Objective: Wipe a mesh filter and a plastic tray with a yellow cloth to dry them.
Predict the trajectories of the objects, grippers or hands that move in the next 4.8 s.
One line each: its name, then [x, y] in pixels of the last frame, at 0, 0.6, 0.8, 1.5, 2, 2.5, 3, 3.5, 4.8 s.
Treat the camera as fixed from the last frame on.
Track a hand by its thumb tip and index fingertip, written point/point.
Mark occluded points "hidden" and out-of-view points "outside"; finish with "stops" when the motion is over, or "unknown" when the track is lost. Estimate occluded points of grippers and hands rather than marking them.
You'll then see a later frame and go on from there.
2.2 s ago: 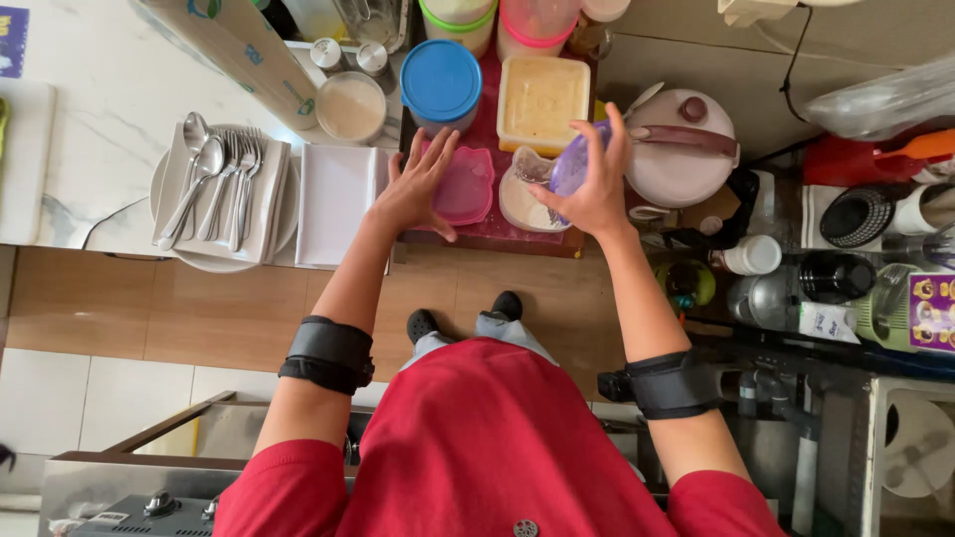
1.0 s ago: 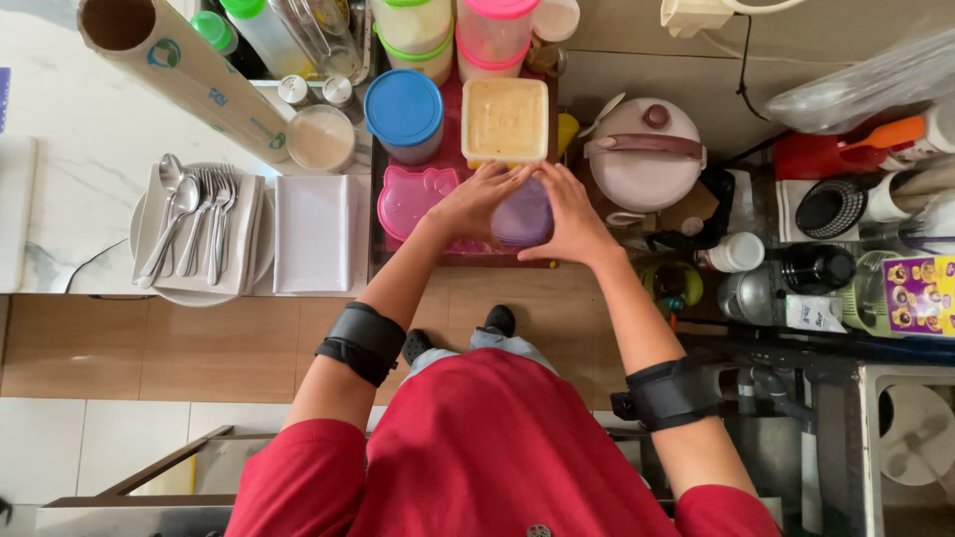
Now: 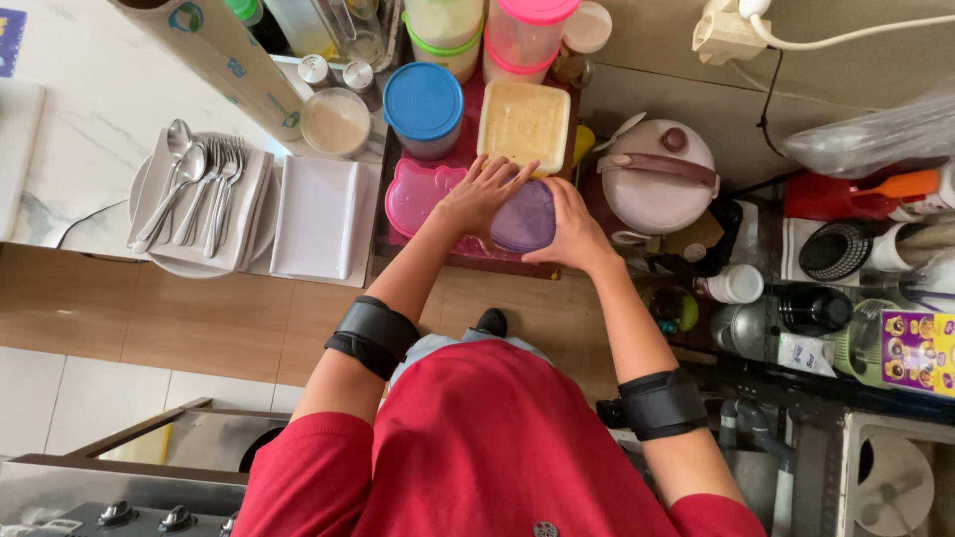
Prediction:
left hand: [484, 253]/[535, 158] [491, 256]/[524, 174] [492, 254]/[525, 175] [489, 254]/[517, 176] [481, 255]/[514, 162] [480, 225]/[494, 159] [496, 246]/[522, 172] [483, 252]/[516, 176] [483, 252]/[510, 170]
right hand: [525, 259]/[544, 176] [528, 262]/[545, 174] [528, 261]/[544, 174] [528, 263]/[529, 176] [534, 264]/[525, 178] [530, 258]/[526, 172] [536, 258]/[531, 175] [526, 261]/[530, 178] [530, 208]/[546, 203]

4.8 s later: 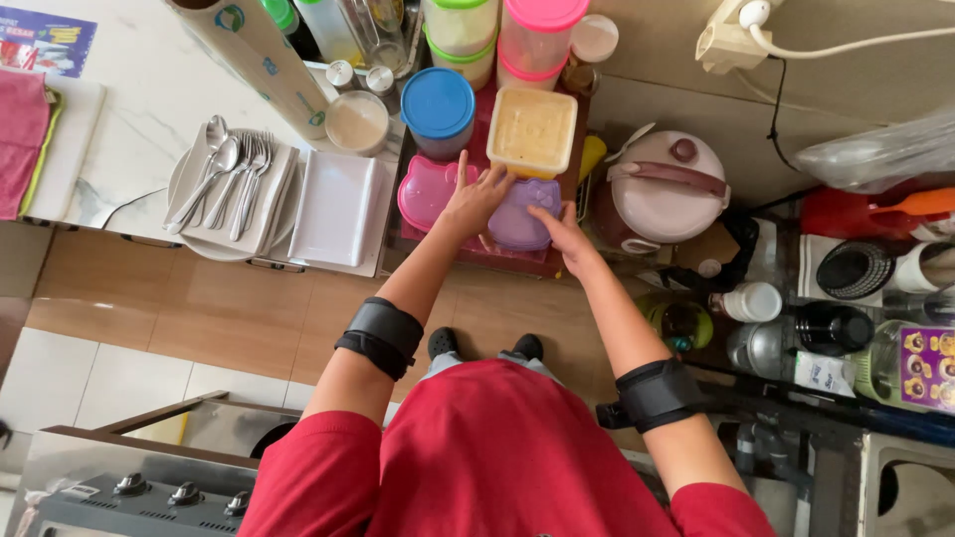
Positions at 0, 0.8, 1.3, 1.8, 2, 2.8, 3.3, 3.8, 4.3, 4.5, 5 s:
purple cat-shaped lid: [524, 215] [574, 154] [542, 107] [534, 91] stops
clear container of white powder: hidden [550, 178] [528, 138] [520, 122] stops
container with pink cat-shaped lid: [428, 194] [428, 194] [448, 203] [449, 206] [450, 207] [441, 149] [423, 82] [427, 65] [406, 66] stops
left hand: [485, 253]/[513, 172] [493, 168]/[480, 135] [423, 177]/[408, 153] [423, 180]/[403, 164] [417, 177]/[403, 174] [377, 141]/[392, 140] [366, 81]/[382, 71] [374, 80]/[379, 60] [359, 128]/[356, 116] [416, 173]/[420, 167] [534, 290]/[539, 288]
right hand: [532, 210]/[550, 208] [601, 150]/[583, 142] [562, 98]/[580, 106] [587, 103]/[620, 111] [504, 197]/[512, 194] [490, 156]/[482, 150] [467, 89]/[474, 77] [461, 95]/[476, 88] [453, 189]/[459, 162] [487, 235]/[485, 222] [592, 316]/[588, 311]

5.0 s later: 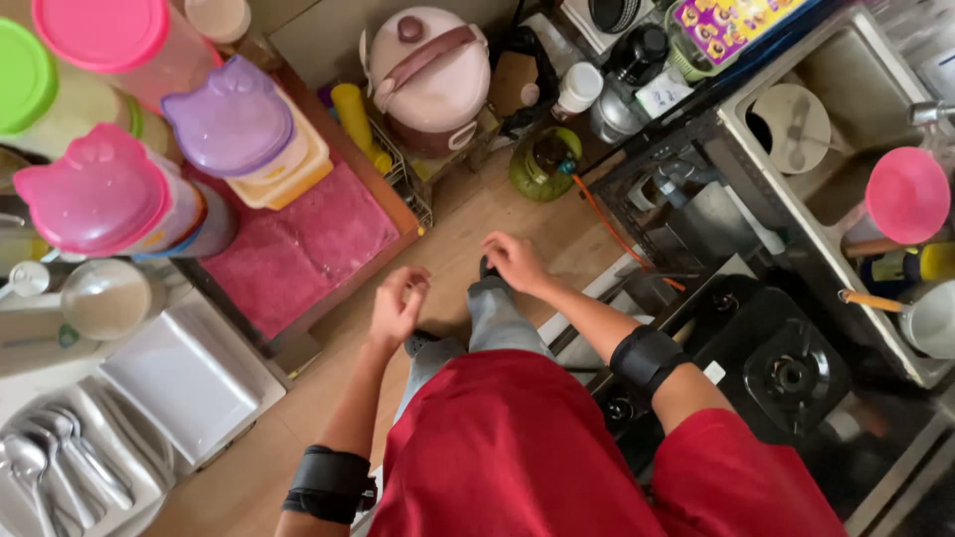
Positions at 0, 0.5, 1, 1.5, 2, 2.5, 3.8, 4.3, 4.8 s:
black oval plastic mesh basket: [613, 9] [613, 9] [613, 9] [613, 9] [632, 26] [622, 35] [369, 293] [224, 536] outside
left hand: [419, 283]/[422, 276] [558, 171]/[560, 156] [576, 134]/[578, 118] [584, 133]/[591, 121] [564, 147]/[569, 136] [560, 133]/[562, 121] [357, 313]/[360, 295] [250, 511]/[262, 473] outside
right hand: [487, 249]/[482, 247] [589, 155]/[586, 150] [601, 141]/[597, 137] [611, 104]/[608, 108] [612, 86]/[607, 91] [609, 115]/[610, 115] [460, 305]/[442, 301] [351, 480]/[347, 475] outside

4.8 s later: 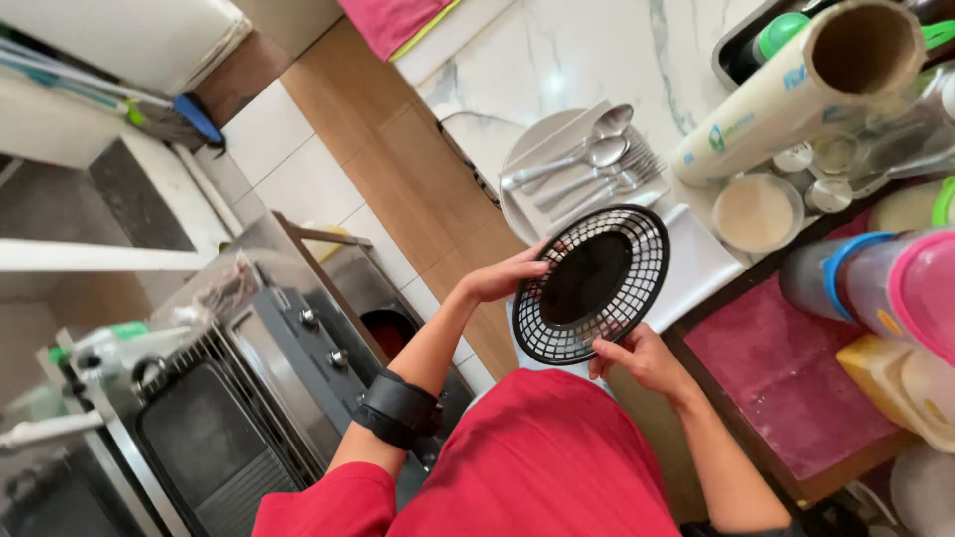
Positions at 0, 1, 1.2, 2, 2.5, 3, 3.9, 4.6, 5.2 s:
black oval plastic mesh basket: [589, 283] outside outside outside outside stops
pink cloth: [391, 18] [391, 18] [391, 18] outside outside outside outside outside outside
yellow cloth: [424, 33] [424, 33] [424, 33] [424, 33] [424, 33] [424, 33] [522, 110] [529, 175] [620, 120]
left hand: [547, 268]/[569, 243] [497, 15]/[521, 23] outside/[528, 0] outside outside outside outside outside outside
right hand: [597, 342]/[593, 347] [523, 69]/[511, 99] [536, 23]/[526, 54] [573, 55]/[578, 66] [565, 40]/[575, 55] outside outside [490, 7]/outside outside

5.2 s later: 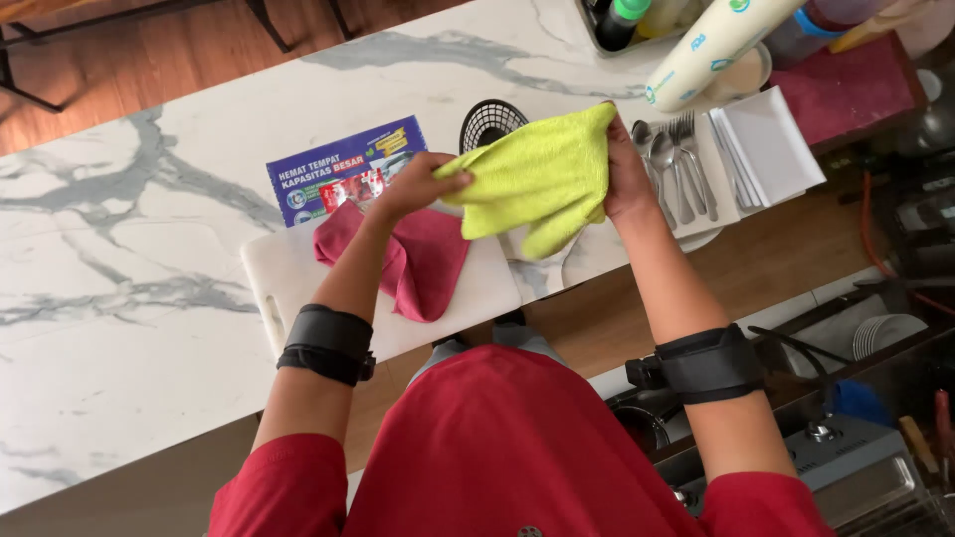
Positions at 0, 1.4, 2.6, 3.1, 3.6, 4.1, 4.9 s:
black oval plastic mesh basket: [492, 131] [537, 118] [505, 143] [505, 137] [525, 132] [507, 122] [511, 124]
yellow cloth: [537, 176] [514, 218] [518, 209] [526, 198] [547, 159] [580, 115] [491, 116]
left hand: [470, 180]/[470, 174] [486, 156]/[499, 141] [472, 143]/[479, 142] [472, 129]/[475, 124] [469, 97]/[517, 99] [447, 89]/[487, 81] [488, 107]/[506, 97]
right hand: [592, 128]/[588, 109] [509, 192]/[516, 154] [504, 187]/[501, 168] [504, 195]/[511, 171] [581, 107]/[555, 108] [586, 130]/[575, 109] [507, 131]/[500, 82]

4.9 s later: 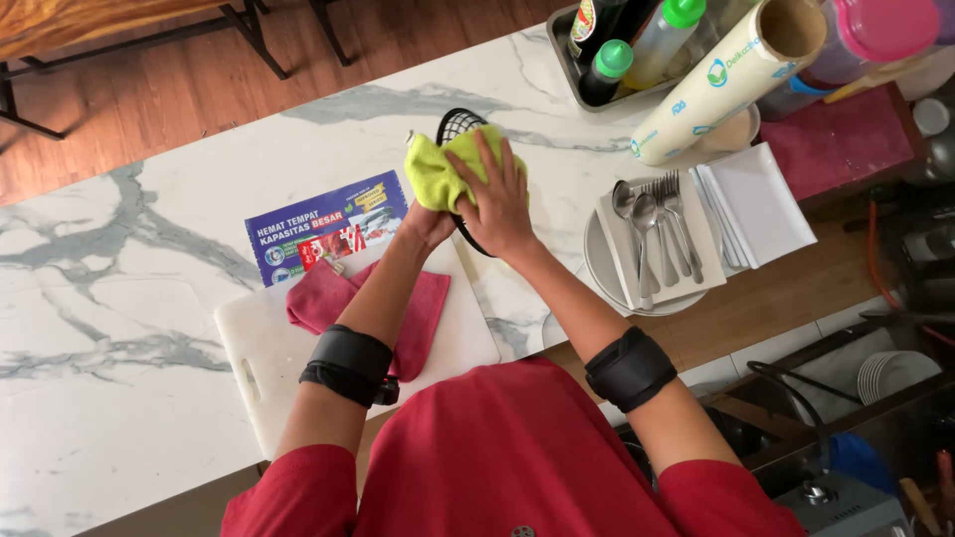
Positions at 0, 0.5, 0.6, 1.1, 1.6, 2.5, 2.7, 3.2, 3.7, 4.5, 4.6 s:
black oval plastic mesh basket: [475, 179] [471, 176] [470, 176] [451, 157] [480, 185] [474, 175] [470, 180] [462, 178] [469, 187] [464, 169] [468, 168]
yellow cloth: [455, 169] [464, 177] [462, 162] [453, 167] [490, 150] [517, 184] [505, 203] [491, 200] [463, 169] [456, 159] [463, 147]
left hand: [447, 167]/[467, 153] [438, 154]/[475, 153] [444, 158]/[472, 153] [416, 150]/[447, 139] [445, 156]/[486, 169] [482, 185]/[440, 125] [482, 187]/[444, 125] [443, 152]/[470, 147] [415, 149]/[473, 150] [414, 144]/[458, 139] [418, 145]/[463, 138]
right hand: [463, 197]/[450, 152] [483, 195]/[488, 144] [487, 176]/[486, 123] [457, 206]/[443, 158] [508, 146]/[529, 105] [534, 138]/[512, 140] [529, 146]/[505, 145] [531, 147]/[514, 139] [451, 200]/[446, 189] [444, 189]/[439, 160] [445, 172]/[441, 140]

